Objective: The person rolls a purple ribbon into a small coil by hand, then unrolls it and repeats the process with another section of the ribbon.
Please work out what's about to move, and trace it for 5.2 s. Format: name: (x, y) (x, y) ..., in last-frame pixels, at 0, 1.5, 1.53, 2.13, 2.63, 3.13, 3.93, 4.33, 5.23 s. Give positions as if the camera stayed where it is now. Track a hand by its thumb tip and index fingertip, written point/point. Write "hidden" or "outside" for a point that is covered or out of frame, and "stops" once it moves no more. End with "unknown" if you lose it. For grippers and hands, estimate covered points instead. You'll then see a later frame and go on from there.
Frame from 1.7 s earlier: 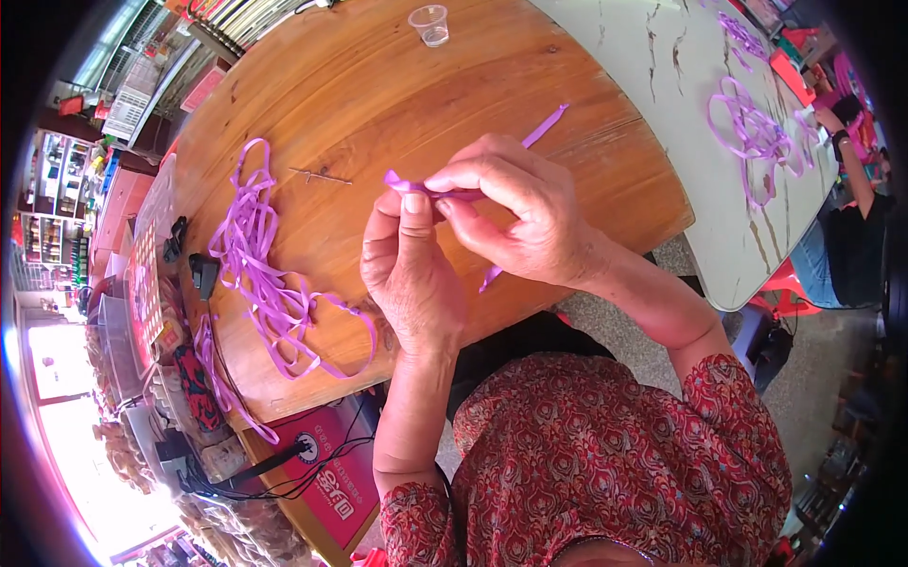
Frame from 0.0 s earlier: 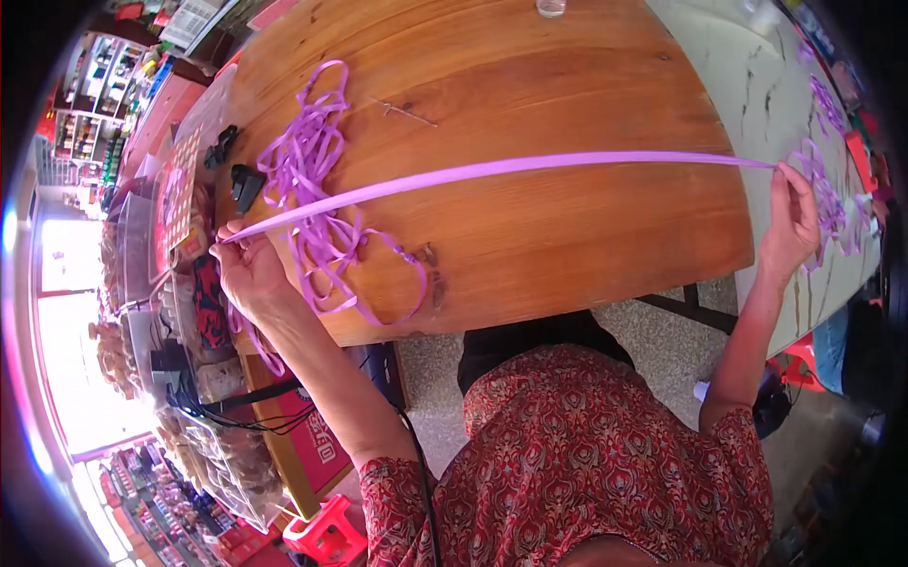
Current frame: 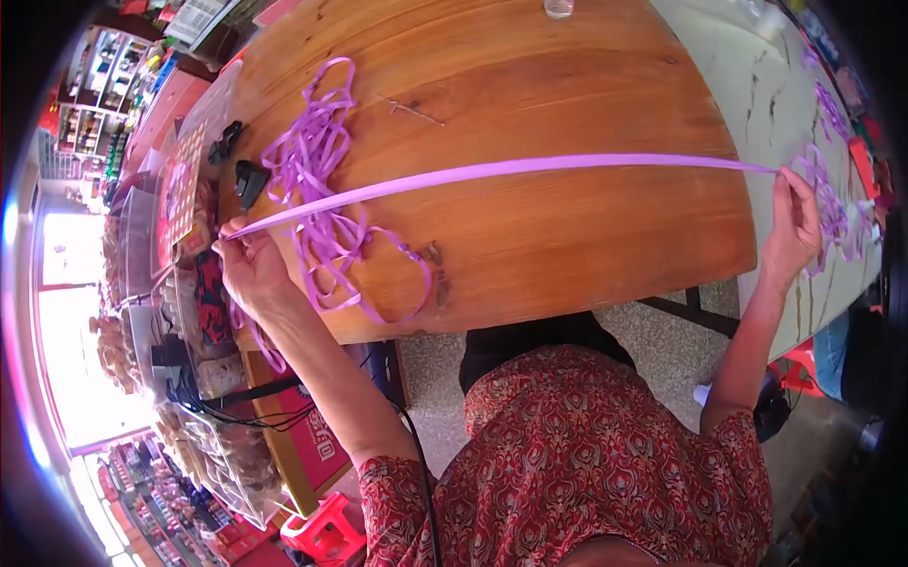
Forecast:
purple ribbon: (499, 167) (583, 205) (585, 205) (625, 207) (655, 204) (636, 194) (629, 208) (631, 209) (620, 223)
left hand: (214, 243)/(223, 234) (550, 214)/(544, 194) (553, 214)/(547, 193) (578, 219)/(572, 197) (569, 200)/(568, 184) (620, 205)/(614, 179) (616, 219)/(618, 202) (623, 230)/(625, 209) (627, 235)/(616, 209)
right hand: (778, 179)/(782, 168) (621, 205)/(614, 172) (623, 203)/(616, 171) (700, 258)/(716, 233) (732, 145)/(711, 113) (651, 205)/(657, 165) (644, 222)/(650, 197) (644, 227)/(651, 207) (632, 247)/(646, 216)

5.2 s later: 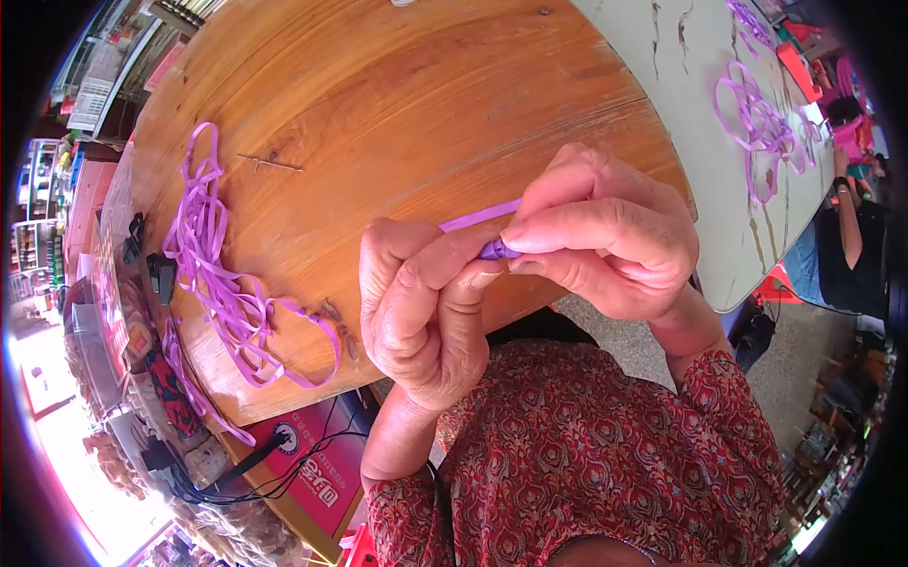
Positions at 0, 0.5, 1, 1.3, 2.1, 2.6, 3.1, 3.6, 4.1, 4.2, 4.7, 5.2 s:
purple ribbon: (494, 247) (501, 250) (485, 210) (492, 208) (476, 214) (473, 216) (478, 220) (472, 221) (455, 225) (448, 227) (445, 231) (449, 239)
left hand: (509, 256)/(485, 231) (509, 260)/(490, 234) (521, 267)/(496, 248) (533, 276)/(511, 255) (558, 305)/(536, 275) (572, 397)/(557, 357) (552, 341)/(543, 314) (566, 337)/(549, 295) (539, 316)/(512, 289) (539, 318)/(514, 296) (533, 347)/(535, 331) (556, 322)/(540, 299)
right hand: (518, 269)/(522, 233) (516, 257)/(520, 224) (523, 272)/(526, 234) (534, 278)/(531, 240) (544, 298)/(557, 267) (544, 366)/(569, 365) (560, 349)/(560, 304) (559, 317)/(546, 279) (558, 303)/(544, 278) (565, 307)/(548, 281) (573, 359)/(573, 332) (566, 333)/(564, 306)

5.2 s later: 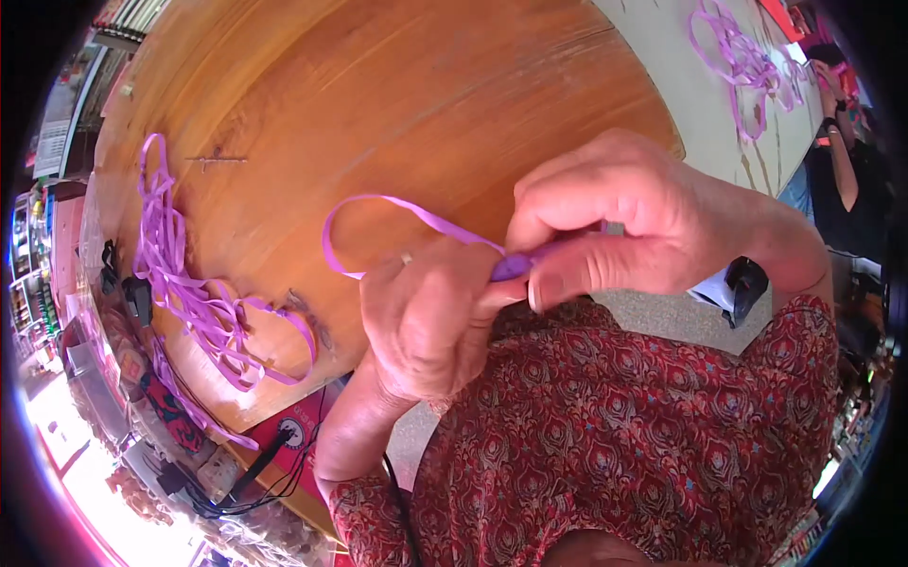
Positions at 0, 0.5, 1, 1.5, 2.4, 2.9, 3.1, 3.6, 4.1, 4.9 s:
purple ribbon: (406, 206) (398, 197) (397, 193) (400, 185) (598, 92) (791, 33) (751, 49) hidden hidden hidden
tangled bunch of purple ribbons: (182, 283) (182, 283) (182, 283) (182, 283) (182, 283) (182, 283) (182, 283) (182, 283) (187, 271) (99, 334)
left hand: (535, 288)/(511, 264) (513, 268)/(486, 246) (527, 303)/(499, 280) (515, 288)/(496, 266) (431, 147)/(400, 90) (437, 139)/(437, 110) (440, 140)/(442, 113) (417, 159)/(414, 148) (150, 252)/(145, 258) unknown
right hand: (547, 303)/(542, 269) (533, 269)/(509, 224) (525, 307)/(533, 272) (510, 287)/(531, 301) (728, 54)/(696, 83) unknown

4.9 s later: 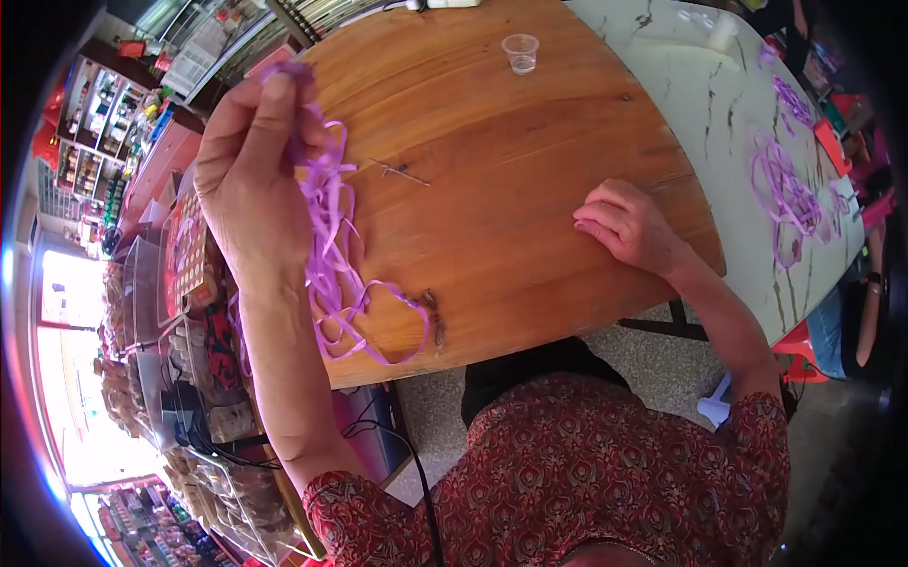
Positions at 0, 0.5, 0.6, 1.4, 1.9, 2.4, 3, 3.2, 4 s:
purple ribbon: hidden (547, 171) (538, 180) (538, 150) (583, 167) (574, 157) (558, 194) (520, 198) (514, 193)
tangled bunch of purple ribbons: (326, 213) (434, 221) (425, 223) (328, 252) (318, 240) stops
left hand: (275, 80)/(293, 72) (488, 90)/(501, 79) (456, 90)/(470, 82) (302, 206)/(304, 197) (223, 231)/(208, 230) (588, 187)/(584, 162) (510, 218)/(512, 212) (444, 230)/(444, 215) (588, 198)/(591, 195)
right hand: (584, 225)/(586, 216) (541, 212)/(501, 174) (547, 215)/(512, 191) (575, 149)/(558, 152) (603, 130)/(563, 120) (597, 172)/(573, 128) (664, 144)/(649, 116) (646, 152)/(636, 122) (635, 179)/(627, 143)

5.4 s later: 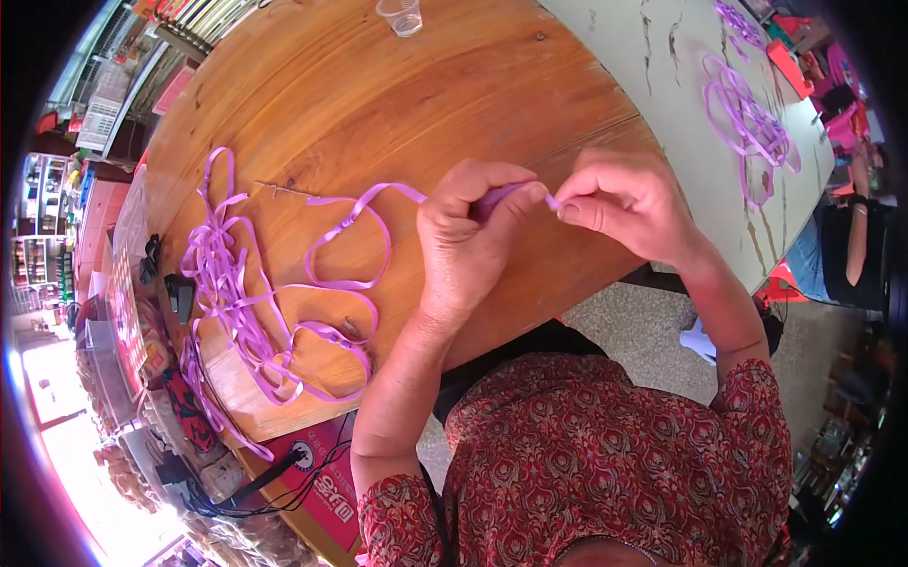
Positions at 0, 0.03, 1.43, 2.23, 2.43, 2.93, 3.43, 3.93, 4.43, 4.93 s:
purple ribbon: (380, 189) (382, 189) (393, 198) (401, 208) (398, 220) (398, 221) (398, 214) (407, 218) stops
left hand: (530, 193)/(526, 185) (530, 193)/(525, 184) (510, 183)/(508, 173) (510, 194)/(510, 187) (508, 198)/(511, 190) (507, 187)/(500, 178) (498, 184)/(491, 174) (495, 191)/(494, 175) (512, 195)/(509, 178) (504, 188)/(499, 169)
right hand: (569, 204)/(568, 193) (569, 211)/(565, 202) (535, 183)/(519, 153) (548, 209)/(529, 186) (548, 209)/(526, 188) (533, 189)/(533, 163) (517, 179)/(520, 173) (530, 165)/(523, 179) stops

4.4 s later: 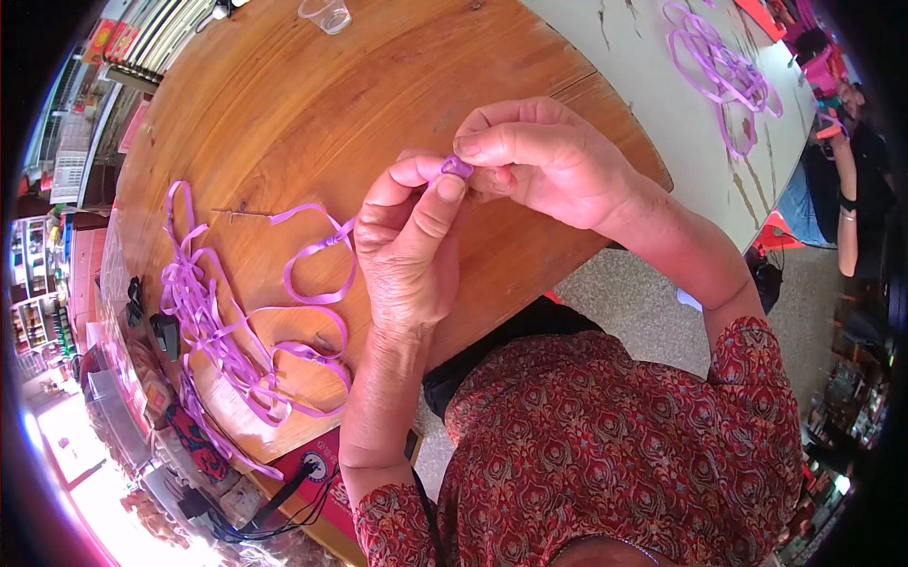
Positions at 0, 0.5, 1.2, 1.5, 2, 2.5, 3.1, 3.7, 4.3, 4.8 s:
purple ribbon: (339, 235) (338, 237) (340, 239) (342, 237) (339, 237) (335, 234) (331, 224) (324, 219) (333, 222) (335, 222)
left hand: (452, 186)/(445, 167) (442, 179)/(435, 159) (436, 173)/(435, 155) (451, 166)/(451, 150) (451, 172)/(454, 163) (444, 171)/(441, 165) (464, 177)/(453, 163) (450, 167)/(440, 146) (440, 166)/(441, 163) (442, 172)/(445, 163)
right hand: (473, 146)/(465, 164) (465, 150)/(460, 163) (464, 168)/(467, 153) (481, 128)/(478, 123) (498, 165)/(470, 137) (496, 172)/(469, 141) (534, 203)/(513, 200) (475, 158)/(432, 127) (471, 172)/(452, 143) (486, 177)/(457, 154)

